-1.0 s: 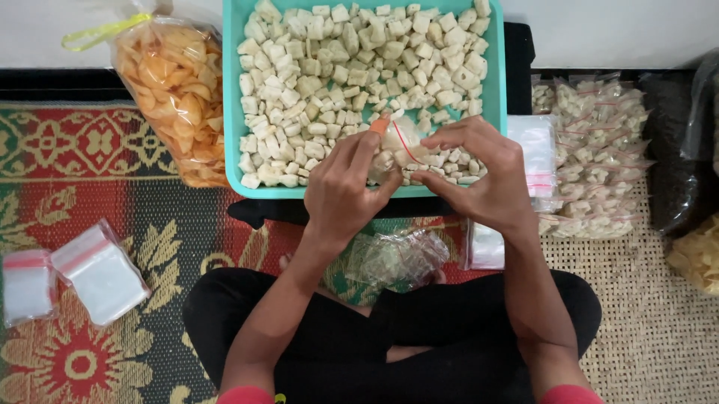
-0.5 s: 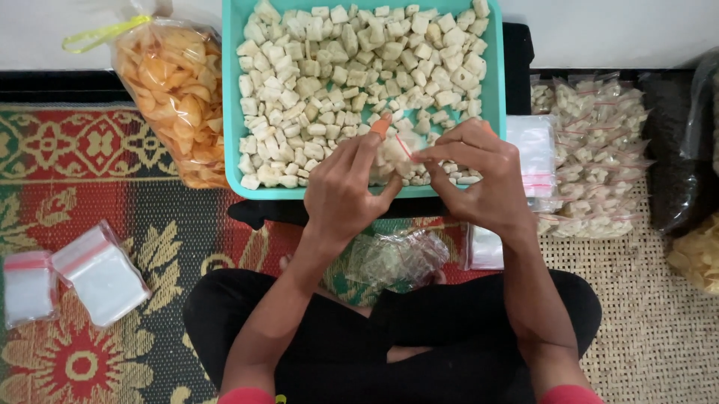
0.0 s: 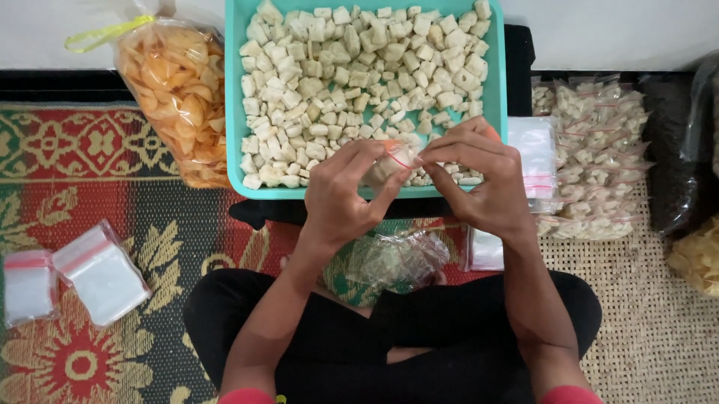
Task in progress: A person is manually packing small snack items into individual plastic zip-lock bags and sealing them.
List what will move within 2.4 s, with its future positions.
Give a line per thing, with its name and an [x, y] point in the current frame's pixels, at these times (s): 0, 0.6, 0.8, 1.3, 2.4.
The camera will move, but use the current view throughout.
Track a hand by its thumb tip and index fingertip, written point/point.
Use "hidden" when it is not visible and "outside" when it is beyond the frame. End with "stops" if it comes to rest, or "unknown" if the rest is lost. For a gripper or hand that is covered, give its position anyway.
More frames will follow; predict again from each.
small zip-lock bag of white snack cubes: [392, 162] [382, 168] [380, 170] [398, 170] [407, 157]
left hand: [414, 174]/[393, 150] [401, 167]/[390, 161] [397, 163]/[390, 160] [392, 156]/[389, 155] [389, 146]/[385, 143]
right hand: [427, 160]/[420, 162] [408, 173]/[407, 171] [406, 167]/[414, 169] [418, 156]/[419, 157] [434, 135]/[465, 126]

